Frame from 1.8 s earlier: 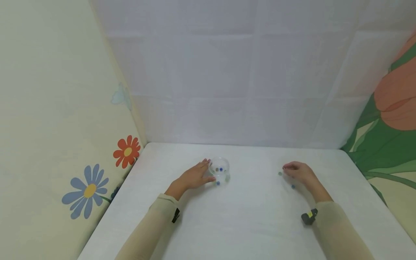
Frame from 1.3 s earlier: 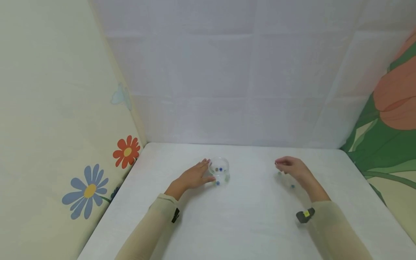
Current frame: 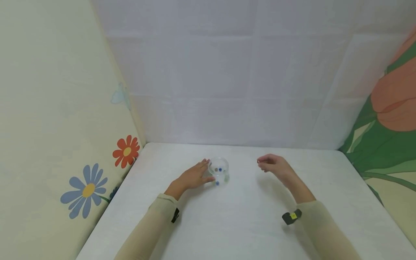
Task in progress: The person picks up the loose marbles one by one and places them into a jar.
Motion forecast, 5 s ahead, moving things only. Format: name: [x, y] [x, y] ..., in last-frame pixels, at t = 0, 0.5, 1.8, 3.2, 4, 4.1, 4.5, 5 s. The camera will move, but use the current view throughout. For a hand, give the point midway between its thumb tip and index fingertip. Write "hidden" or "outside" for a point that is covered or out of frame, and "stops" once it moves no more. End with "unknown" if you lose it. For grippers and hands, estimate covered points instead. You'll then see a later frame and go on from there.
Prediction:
dark glass marble: [259, 161] [249, 161] [227, 162] hidden hidden hidden hidden hidden
right hand: [251, 162] [242, 162] [221, 163] [238, 161] [266, 166] [268, 167] [278, 175] [285, 183]

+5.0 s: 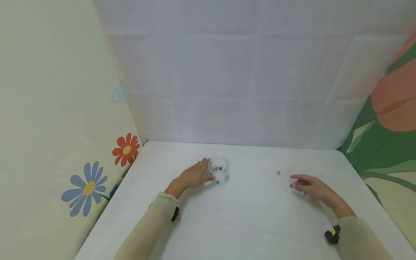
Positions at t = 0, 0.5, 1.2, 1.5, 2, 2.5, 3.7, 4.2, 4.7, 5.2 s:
blue glass marble: [291, 186] [291, 186] [291, 186] [291, 186] [292, 185] [292, 181] [278, 167] [270, 163] [262, 161] [255, 160]
right hand: [285, 182] [284, 185] [284, 186] [285, 186] [286, 187] [284, 181] [269, 167] [262, 164] [254, 162] [247, 161]

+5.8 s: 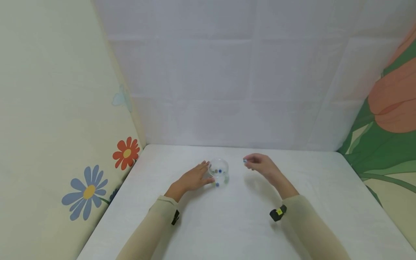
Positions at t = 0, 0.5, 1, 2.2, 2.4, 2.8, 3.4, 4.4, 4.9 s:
blue glass marble: [245, 160] [236, 160] [229, 160] hidden hidden hidden hidden hidden hidden
right hand: [237, 162] [228, 161] [221, 161] [217, 160] [220, 160] [229, 159] [246, 161] [269, 167] [272, 172]

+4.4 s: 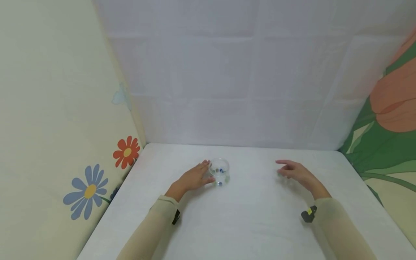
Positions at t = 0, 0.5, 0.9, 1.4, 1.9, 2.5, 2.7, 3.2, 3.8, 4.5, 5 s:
green glass marble: [279, 174] [279, 174] [279, 174] [279, 174] [279, 174] [277, 172] [276, 171] [270, 165] [264, 163] [258, 162] [251, 161]
right hand: [270, 166] [273, 172] [273, 173] [273, 174] [273, 175] [271, 173] [269, 171] [262, 166] [257, 164] [251, 164] [244, 163]

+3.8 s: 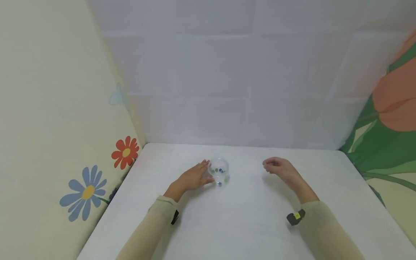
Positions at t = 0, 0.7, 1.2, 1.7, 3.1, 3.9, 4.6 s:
green glass marble: [264, 163] [257, 163] [251, 162] [243, 161] [227, 160] hidden hidden
right hand: [257, 164] [250, 164] [244, 163] [236, 163] [220, 163] [217, 162] unknown

